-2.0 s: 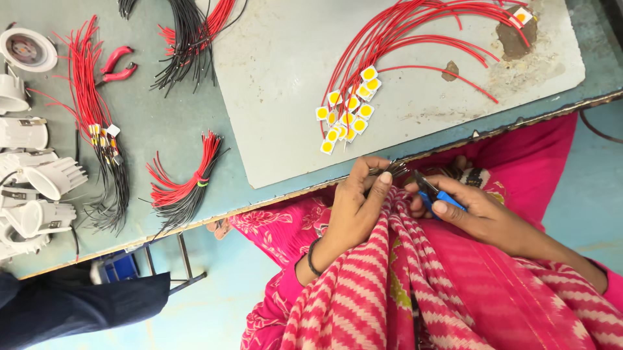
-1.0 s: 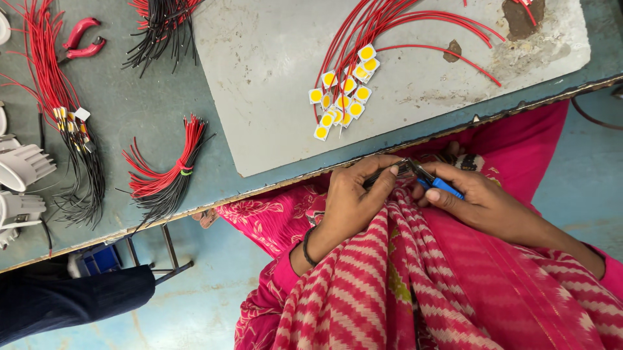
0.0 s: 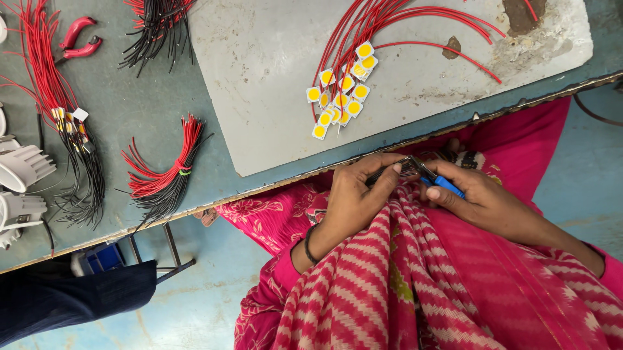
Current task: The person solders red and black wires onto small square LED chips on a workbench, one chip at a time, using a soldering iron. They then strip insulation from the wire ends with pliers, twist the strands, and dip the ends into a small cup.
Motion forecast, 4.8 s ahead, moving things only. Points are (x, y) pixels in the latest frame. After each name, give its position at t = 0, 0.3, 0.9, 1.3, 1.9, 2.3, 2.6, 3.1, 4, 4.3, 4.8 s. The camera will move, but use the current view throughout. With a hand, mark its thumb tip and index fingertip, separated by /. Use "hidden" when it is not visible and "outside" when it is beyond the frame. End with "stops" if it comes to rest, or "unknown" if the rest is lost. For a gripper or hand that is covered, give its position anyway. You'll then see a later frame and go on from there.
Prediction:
blue-handled cutting pliers: (434, 180) (438, 180) (448, 179) (451, 180) (449, 181) (460, 170) (457, 169) (450, 165) (429, 175) (430, 176) (451, 167)
small bunch of black wires: (389, 171) (393, 172) (403, 170) (403, 173) (401, 175) (397, 169) (392, 166) (382, 164) stops
left hand: (395, 168)/(402, 157) (400, 168)/(405, 158) (411, 166)/(410, 152) (411, 172)/(412, 159) (408, 173)/(409, 160) (398, 168)/(400, 163) (388, 165)/(393, 162) (378, 162)/(384, 162) (381, 165)/(381, 160) stops
right hand: (428, 194)/(414, 176) (431, 192)/(418, 178) (446, 194)/(428, 173) (446, 195)/(433, 178) (441, 196)/(430, 177) (459, 181)/(438, 170) (457, 180)/(435, 168) (450, 178)/(430, 165) (426, 189)/(407, 174) (426, 191)/(408, 174) (437, 186)/(429, 160)

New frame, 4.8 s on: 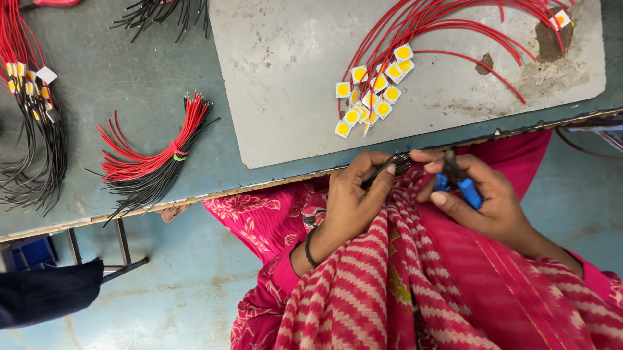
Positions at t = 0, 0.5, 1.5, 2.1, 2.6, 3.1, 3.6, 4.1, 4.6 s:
blue-handled cutting pliers: (456, 179) (447, 182) (431, 180) (432, 179) (432, 180) (446, 193) (456, 194) (515, 149) (413, 78)
small bunch of black wires: (385, 168) (384, 168) (387, 167) (389, 168) (389, 171) (406, 179) (408, 183) (394, 179) (368, 171)
left hand: (390, 169)/(389, 163) (390, 167)/(389, 162) (393, 166)/(391, 159) (395, 168)/(395, 161) (395, 173)/(396, 163) (410, 182)/(414, 170) (413, 185)/(414, 177) (398, 179)/(396, 180) (371, 171)/(373, 172)
right hand: (440, 196)/(434, 170) (432, 198)/(423, 175) (433, 189)/(412, 178) (432, 189)/(414, 175) (432, 192)/(414, 176) (441, 203)/(428, 192) (463, 203)/(436, 191) (527, 168)/(492, 138) (437, 90)/(425, 62)

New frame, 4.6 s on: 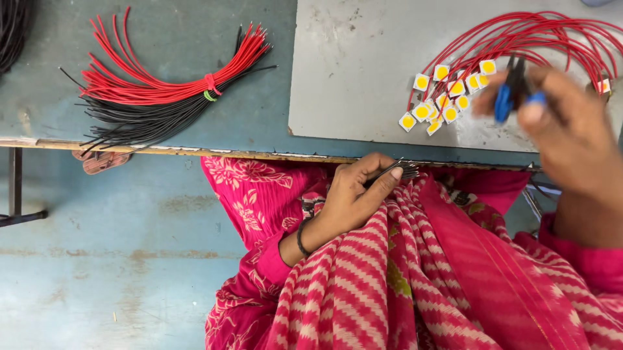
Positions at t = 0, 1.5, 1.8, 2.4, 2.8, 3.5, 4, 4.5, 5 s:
blue-handled cutting pliers: (516, 92) outside outside outside stops
small bunch of black wires: (391, 171) (379, 149) (354, 147) (357, 139) (398, 157) (411, 168) (419, 164) (421, 165) (416, 160)
left hand: (397, 173)/(394, 174) (385, 153)/(388, 155) (363, 151)/(365, 149) (364, 145)/(366, 144) (399, 161)/(399, 166) (426, 177)/(418, 173) (424, 171)/(420, 171) (420, 174)/(425, 174) (414, 174)/(422, 172)
right hand: (519, 112)/(495, 84) (368, 12)/outside (379, 5)/outside outside (448, 150)/(444, 142) (424, 171)/(422, 157) (420, 167)/(409, 149) (423, 165)/(404, 158) (416, 164)/(409, 142)

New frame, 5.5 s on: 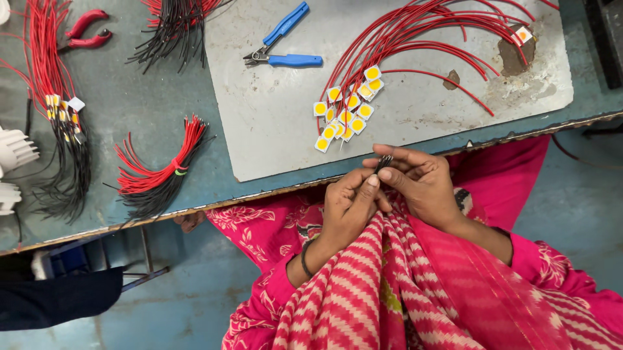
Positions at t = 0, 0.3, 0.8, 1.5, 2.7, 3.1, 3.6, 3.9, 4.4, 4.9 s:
small bunch of black wires: (381, 166) (372, 167) (364, 170) (375, 170) (381, 164) (380, 164) (383, 165) (382, 166) (379, 174) (376, 193)
left hand: (373, 180)/(386, 180) (364, 180)/(376, 179) (359, 178)/(373, 175) (372, 176)/(380, 171) (376, 172)/(386, 168) (375, 174)/(385, 170) (379, 175)/(387, 171) (376, 176)/(388, 175) (376, 182)/(380, 177) (379, 198)/(380, 190)
right hand: (385, 171)/(377, 150) (377, 178)/(371, 146) (369, 170)/(363, 150) (382, 173)/(376, 140) (393, 165)/(375, 157) (390, 165)/(377, 160) (389, 168)/(378, 161) (387, 167)/(377, 161) (382, 177)/(370, 170) (376, 203)/(366, 194)

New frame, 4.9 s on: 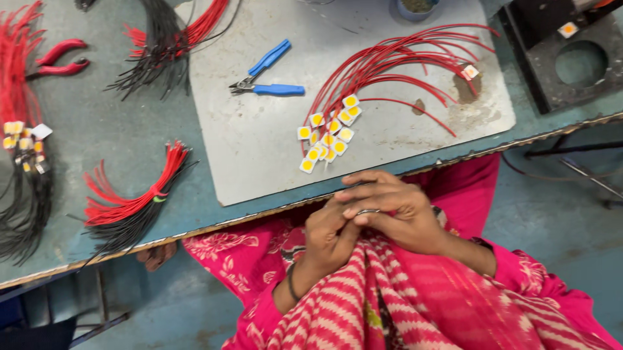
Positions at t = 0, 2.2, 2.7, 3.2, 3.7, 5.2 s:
small bunch of black wires: (358, 212) (171, 271) (344, 207) (354, 211) (348, 212) (357, 217)
small blue cup of flux paste: (415, 6) hidden (377, 186) (378, 190) (375, 194) (387, 192)
left hand: (361, 216)/(361, 209) (173, 280)/(181, 269) (339, 212)/(334, 225) (352, 210)/(342, 228) (350, 211)/(340, 226) (357, 214)/(340, 231)

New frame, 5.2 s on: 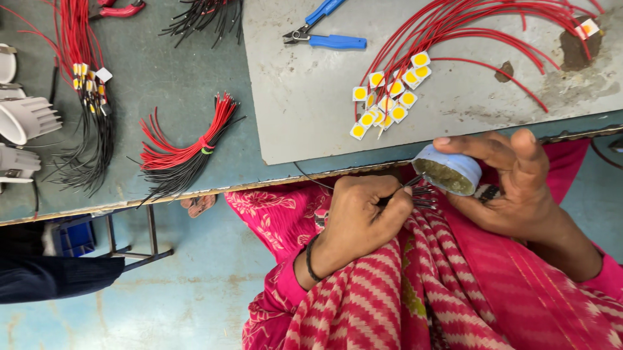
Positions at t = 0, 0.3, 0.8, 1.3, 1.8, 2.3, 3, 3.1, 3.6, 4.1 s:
small bunch of black wires: (406, 192) (406, 194) (402, 189) (394, 183) (399, 176) (397, 177) (386, 179) (385, 179) (386, 186) (393, 192)
small blue cup of flux paste: (447, 169) (438, 175) (460, 156) (450, 156) (436, 166) (442, 159) (443, 160) (444, 160) (452, 158) (447, 160)
left hand: (406, 190)/(384, 204) (408, 192)/(392, 205) (404, 188)/(389, 200) (396, 182)/(390, 189) (404, 175)/(385, 187) (403, 174)/(384, 187) (392, 178)/(385, 184) (391, 179)/(384, 185) (391, 185)/(389, 175) (397, 185)/(396, 170)
right hand: (442, 183)/(526, 128) (437, 192)/(510, 134) (458, 178)/(543, 109) (449, 178)/(527, 114) (434, 185)/(502, 126) (439, 178)/(512, 117) (440, 178)/(521, 119) (440, 179)/(522, 118) (449, 187)/(545, 103) (444, 192)/(539, 91)

